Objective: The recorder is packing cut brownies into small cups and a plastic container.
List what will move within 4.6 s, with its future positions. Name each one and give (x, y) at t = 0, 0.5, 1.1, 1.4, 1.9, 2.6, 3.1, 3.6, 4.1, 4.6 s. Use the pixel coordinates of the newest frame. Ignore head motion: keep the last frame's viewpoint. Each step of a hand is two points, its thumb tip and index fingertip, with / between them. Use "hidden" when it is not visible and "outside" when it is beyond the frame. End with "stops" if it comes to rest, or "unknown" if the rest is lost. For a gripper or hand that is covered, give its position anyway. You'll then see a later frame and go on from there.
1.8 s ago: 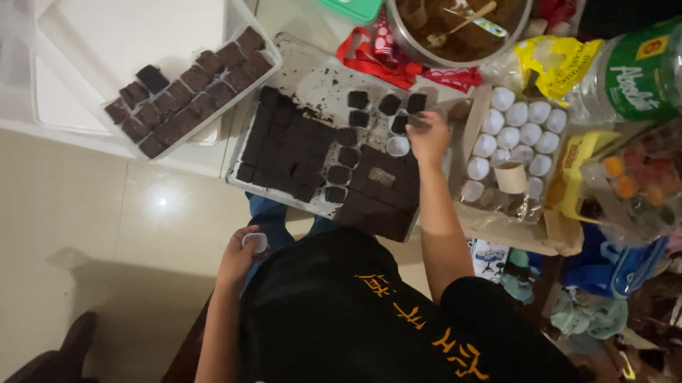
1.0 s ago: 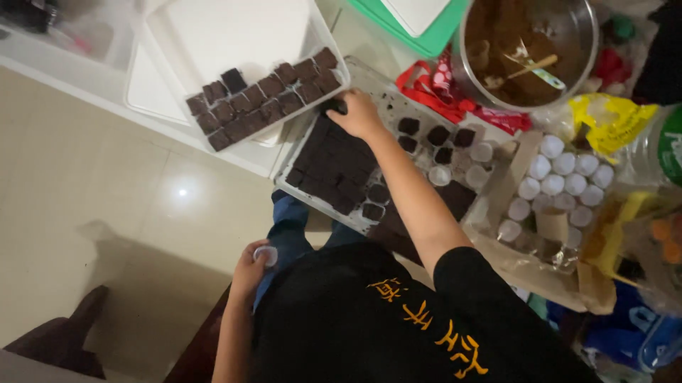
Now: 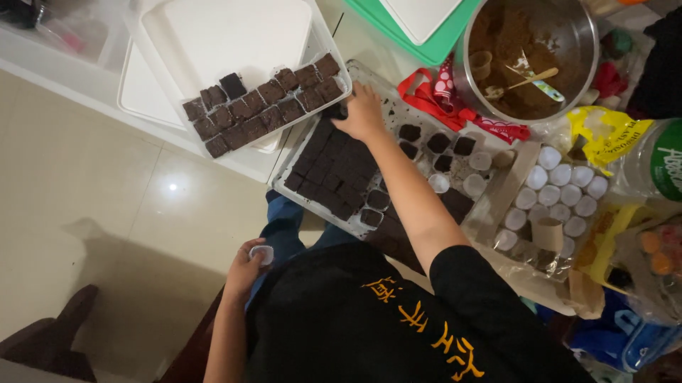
small white cup: (261, 254) (258, 256) (264, 256) (273, 249) (281, 247) (281, 249) (276, 250) (267, 252) stops
dark brownie square: (336, 111) (369, 93) (363, 93) (475, 153) (494, 153) (490, 158) stops
dark brownie square: (391, 152) (391, 152) (391, 152) (391, 152) (391, 152) (391, 152) (391, 152) (391, 152) (389, 149) (392, 134)
left hand: (262, 252)/(264, 241) (260, 253)/(261, 242) (263, 252)/(267, 243) (273, 245)/(277, 236) (282, 243)/(286, 235) (283, 246)/(285, 238) (278, 246)/(278, 238) (267, 250)/(269, 239) stops
right hand: (336, 123)/(340, 85) (356, 100)/(371, 83) (361, 105)/(377, 86) (466, 155)/(485, 159) (488, 151)/(500, 155) (481, 162)/(501, 161) (454, 142)/(475, 136) (389, 160)/(392, 138) (386, 161)/(391, 139) (386, 148)/(391, 123)

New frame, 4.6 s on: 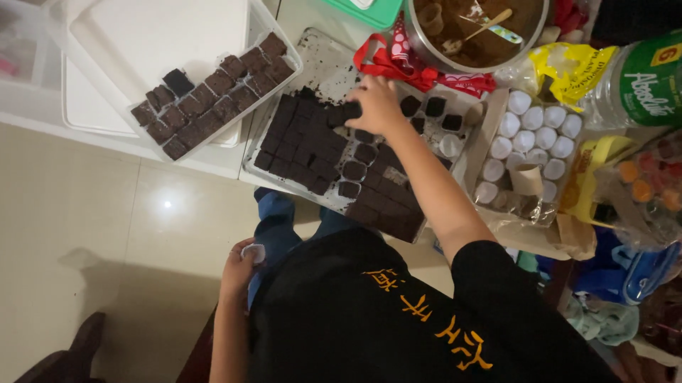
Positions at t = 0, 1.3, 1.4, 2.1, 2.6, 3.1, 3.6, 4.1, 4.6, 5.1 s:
small white cup: (254, 253) (258, 239) (258, 239) (263, 242) (258, 246) (254, 257) (256, 238) (255, 245) stops
dark brownie square: (351, 111) (442, 145) (444, 152) (418, 145) (420, 148) stops
dark brownie square: (335, 116) (335, 116) (335, 116) (335, 116) (335, 116) (344, 101) (468, 143) (454, 146) (447, 145) (448, 140)
left hand: (253, 249)/(255, 241) (258, 237)/(260, 226) (257, 237)/(261, 226) (263, 238)/(265, 229) (260, 243)/(260, 233) (255, 252)/(256, 243) (255, 235)/(258, 224) (256, 241)/(258, 231) stops
right hand: (349, 126)/(350, 100) (438, 155)/(449, 140) (437, 161)/(450, 148) (412, 151)/(430, 141) (379, 134)/(385, 117) (341, 114)/(351, 90) (462, 152)/(477, 141) (450, 156)/(462, 139) (445, 156)/(456, 136) (435, 138)/(467, 137)

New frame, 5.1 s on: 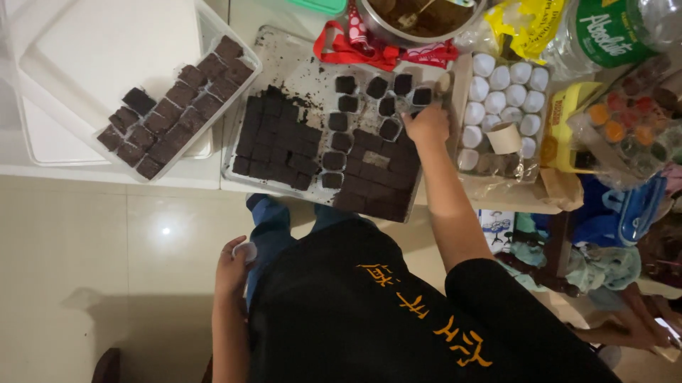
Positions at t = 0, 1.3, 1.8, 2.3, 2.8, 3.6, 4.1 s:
small white cup: (245, 251) (230, 285) (228, 274) (210, 263) (219, 259) (221, 266) (214, 268)
dark brownie square: (416, 114) (139, 62) (139, 80) (131, 90) (122, 103) stops
dark brownie in a cup: (345, 84) (345, 84) (345, 84) (345, 84) (345, 84) (340, 72) (139, 38)
left hand: (243, 248)/(244, 238) (226, 284)/(222, 275) (225, 272)/(221, 262) (206, 261)/(204, 249) (217, 257)/(216, 245) (218, 263)/(216, 251) (211, 266)/(208, 255)
right hand: (403, 115)/(435, 108) (155, 72)/(145, 38) (150, 66)/(140, 50) (145, 89)/(143, 84) (345, 48)/(327, 32) (341, 82)/(334, 58) (147, 44)/(130, 13)

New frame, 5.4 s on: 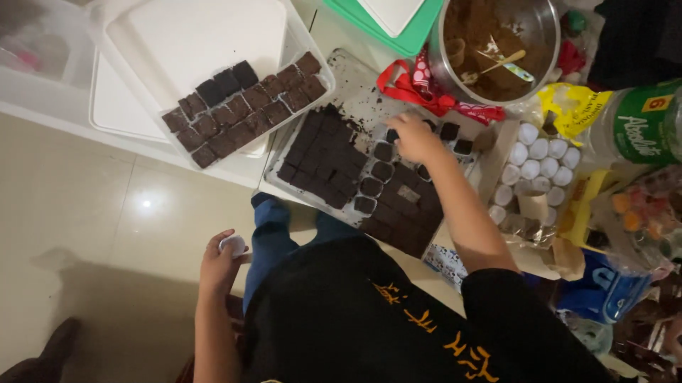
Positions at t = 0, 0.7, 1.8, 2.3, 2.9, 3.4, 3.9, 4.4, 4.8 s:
small white cup: (232, 246) (235, 261) (232, 256) (239, 249) (228, 268) (221, 274) (221, 267) (235, 251) (234, 260)
dark brownie in a cup: (392, 135) (303, 60) (257, 68) stops
dark brownie in a cup: (383, 152) (383, 152) hidden (384, 156) (386, 135) (273, 45) (273, 52) (272, 58) (272, 58)
dark brownie in a cup: (382, 170) (382, 170) (382, 170) (382, 170) (382, 170) (382, 170) (382, 170) (381, 175) (375, 142)
left hand: (232, 244)/(233, 231) (235, 260)/(233, 248) (232, 256)/(230, 243) (239, 247)/(239, 235) (225, 264)/(224, 255) (220, 272)/(217, 261) (219, 264)/(218, 255) (234, 249)/(235, 237) (235, 257)/(233, 246)
right hand: (397, 144)/(386, 124) (299, 72)/(291, 33) (334, 58)/(311, 28) (375, 163)/(375, 141) (380, 142)/(387, 121) (280, 57)/(267, 31) (284, 54)/(269, 21) (378, 189)/(371, 162) (373, 152)/(368, 126)

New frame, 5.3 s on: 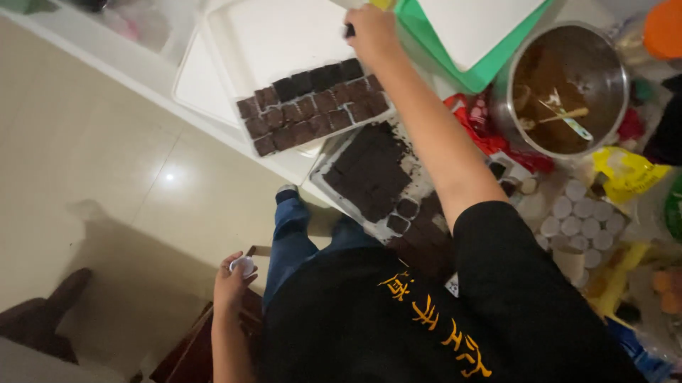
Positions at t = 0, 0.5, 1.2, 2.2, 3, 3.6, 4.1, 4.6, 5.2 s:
small white cup: (242, 267) (248, 262) (250, 260) (242, 258) (254, 260) (235, 282) (233, 266) (247, 245) (240, 265)
dark brownie in a cup: (350, 30) (360, 66) (358, 57) (351, 79) stops
dark brownie in a cup: (407, 209) (407, 209) (407, 209) (407, 209) (404, 212) (241, 85) (215, 104) stops
dark brownie in a cup: (397, 223) (397, 223) (397, 223) (397, 223) (397, 223) hidden hidden (381, 233) (294, 122)
left hand: (242, 263)/(241, 254) (246, 258)/(247, 249) (248, 255)/(248, 248) (242, 256)/(242, 247) (254, 255)/(254, 246) (233, 279)/(232, 270) (230, 261)/(232, 253) (248, 241)/(250, 232) (238, 262)/(239, 252)
right hand: (345, 41)/(347, 21) (366, 54)/(362, 56) (368, 50)/(343, 38) (418, 142)/(413, 123) (398, 220)/(415, 191) (238, 86)/(239, 65) (274, 99)/(257, 72) (372, 247)/(390, 207) (288, 128)/(286, 101)

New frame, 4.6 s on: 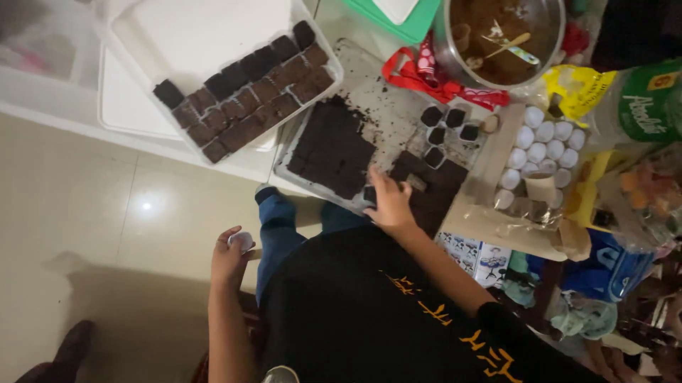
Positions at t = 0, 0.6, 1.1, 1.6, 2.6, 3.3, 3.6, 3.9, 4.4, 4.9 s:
small white cup: (241, 242) (241, 263) (227, 283) (229, 253) (240, 259) (230, 277) (223, 267) (232, 256) (235, 257) (223, 278)
dark brownie in a cup: (371, 195) (246, 98) (164, 67) (162, 88) stops
dark brownie in a cup: (432, 116) (432, 116) (432, 116) (432, 116) (278, 68) (192, 68) (181, 77) stops
dark brownie in a cup: (455, 117) (455, 117) (455, 117) (455, 117) (455, 117) (455, 117) (455, 117) (444, 122) (430, 122) (191, 32)
left hand: (240, 238)/(240, 228) (238, 260)/(235, 251) (223, 280)/(221, 272) (225, 248)/(225, 239) (240, 254)/(237, 244) (226, 275)/(224, 266) (220, 263)/(220, 254) (231, 250)/(231, 242) (234, 254)/(231, 245) (220, 271)/(218, 266)
right hand: (366, 211)/(373, 167) (241, 108)/(229, 78) (150, 66)/(153, 53) (323, 140)/(326, 108) (285, 81)/(278, 45) (200, 75)/(184, 48) (338, 107)/(338, 78) (438, 124)/(456, 113) (422, 126)/(435, 108) (199, 41)/(196, 17)

